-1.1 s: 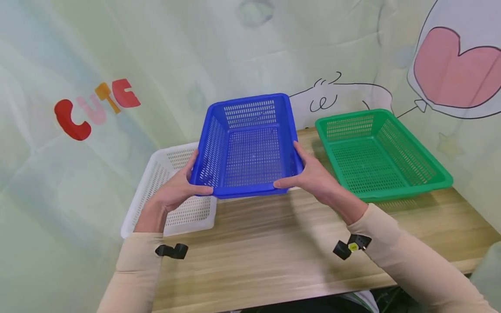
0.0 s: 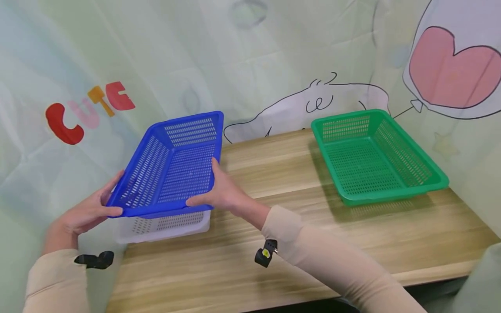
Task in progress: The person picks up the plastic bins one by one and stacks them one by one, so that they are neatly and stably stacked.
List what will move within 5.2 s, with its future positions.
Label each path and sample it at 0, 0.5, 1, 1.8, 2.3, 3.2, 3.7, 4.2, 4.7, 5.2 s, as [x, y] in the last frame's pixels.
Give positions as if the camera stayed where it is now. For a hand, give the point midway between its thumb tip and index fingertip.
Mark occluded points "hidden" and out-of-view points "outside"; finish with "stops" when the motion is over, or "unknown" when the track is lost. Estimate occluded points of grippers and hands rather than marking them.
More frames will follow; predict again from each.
blue plastic basket: [175, 168] [168, 174] [163, 181] [172, 191] [178, 193] [198, 189] [211, 187] [221, 186] [232, 184] [243, 183]
white plastic basket: [166, 228] [166, 228] [166, 228] [166, 228] [179, 233] [198, 229] [212, 228] [224, 228] [234, 227] [245, 227]
left hand: [120, 188] [112, 196] [106, 203] [121, 216] [127, 217] [152, 212] [165, 210] [177, 208] [188, 206] [199, 204]
right hand: [193, 177] [187, 181] [182, 188] [187, 198] [196, 201] [223, 195] [236, 193] [248, 192] [259, 191] [271, 191]

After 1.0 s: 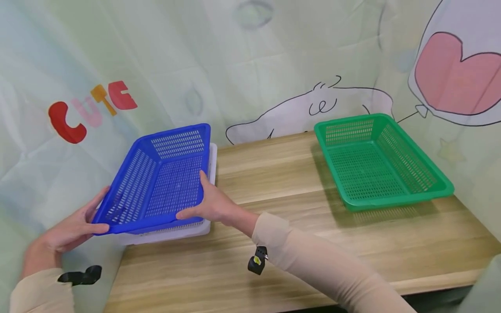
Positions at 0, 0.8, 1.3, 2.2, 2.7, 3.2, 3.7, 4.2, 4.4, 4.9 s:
blue plastic basket: [164, 182] [173, 192] [179, 194] [200, 191] [212, 189] [223, 188] [234, 186] [245, 185] [250, 185] [261, 183]
white plastic basket: [168, 235] [168, 235] [180, 236] [199, 233] [213, 231] [225, 231] [236, 230] [247, 230] [252, 230] [263, 228]
left hand: [107, 203] [122, 216] [128, 218] [153, 213] [166, 211] [178, 209] [189, 207] [200, 206] [204, 205] [215, 202]
right hand: [184, 190] [188, 199] [198, 203] [224, 197] [238, 196] [250, 195] [261, 193] [273, 194] [278, 194] [290, 193]

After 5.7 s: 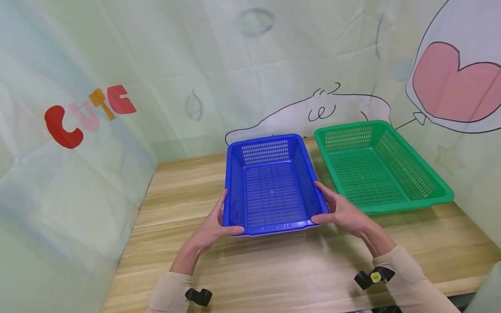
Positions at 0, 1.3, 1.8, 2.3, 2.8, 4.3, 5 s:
left hand: [225, 206] [222, 199] [227, 186] [240, 179] [274, 182] [360, 203] [344, 199]
right hand: [303, 198] [308, 194] [320, 185] [350, 178] [389, 176] [439, 183] [429, 189]

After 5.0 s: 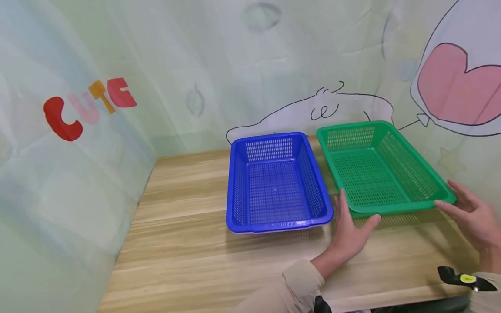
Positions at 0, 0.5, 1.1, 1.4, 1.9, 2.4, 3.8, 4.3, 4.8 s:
green plastic basket: [378, 168] [378, 168] [378, 168] [378, 168] [377, 168] [378, 168] [386, 152] [372, 149] [344, 148]
left hand: [347, 199] [344, 196] [344, 191] [343, 191] [342, 191] [340, 192] [333, 170] [315, 162] [287, 161]
right hand: [431, 191] [428, 192] [427, 187] [428, 187] [427, 188] [427, 189] [449, 171] [432, 165] [394, 165]

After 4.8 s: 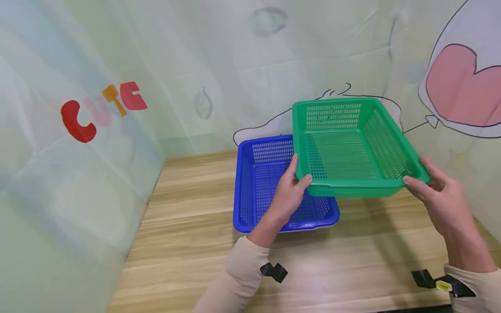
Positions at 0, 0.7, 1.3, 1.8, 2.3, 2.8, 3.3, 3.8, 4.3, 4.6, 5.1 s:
green plastic basket: [351, 150] [313, 150] [291, 156] [288, 159] [286, 163] [286, 169] [285, 173] [283, 177] [283, 180] stops
left hand: [293, 162] [254, 167] [231, 177] [231, 182] [230, 187] [232, 192] [229, 196] [230, 201] [230, 205] stops
right hand: [402, 167] [358, 165] [332, 171] [327, 176] [325, 180] [322, 187] [320, 193] [318, 197] [317, 201] stops

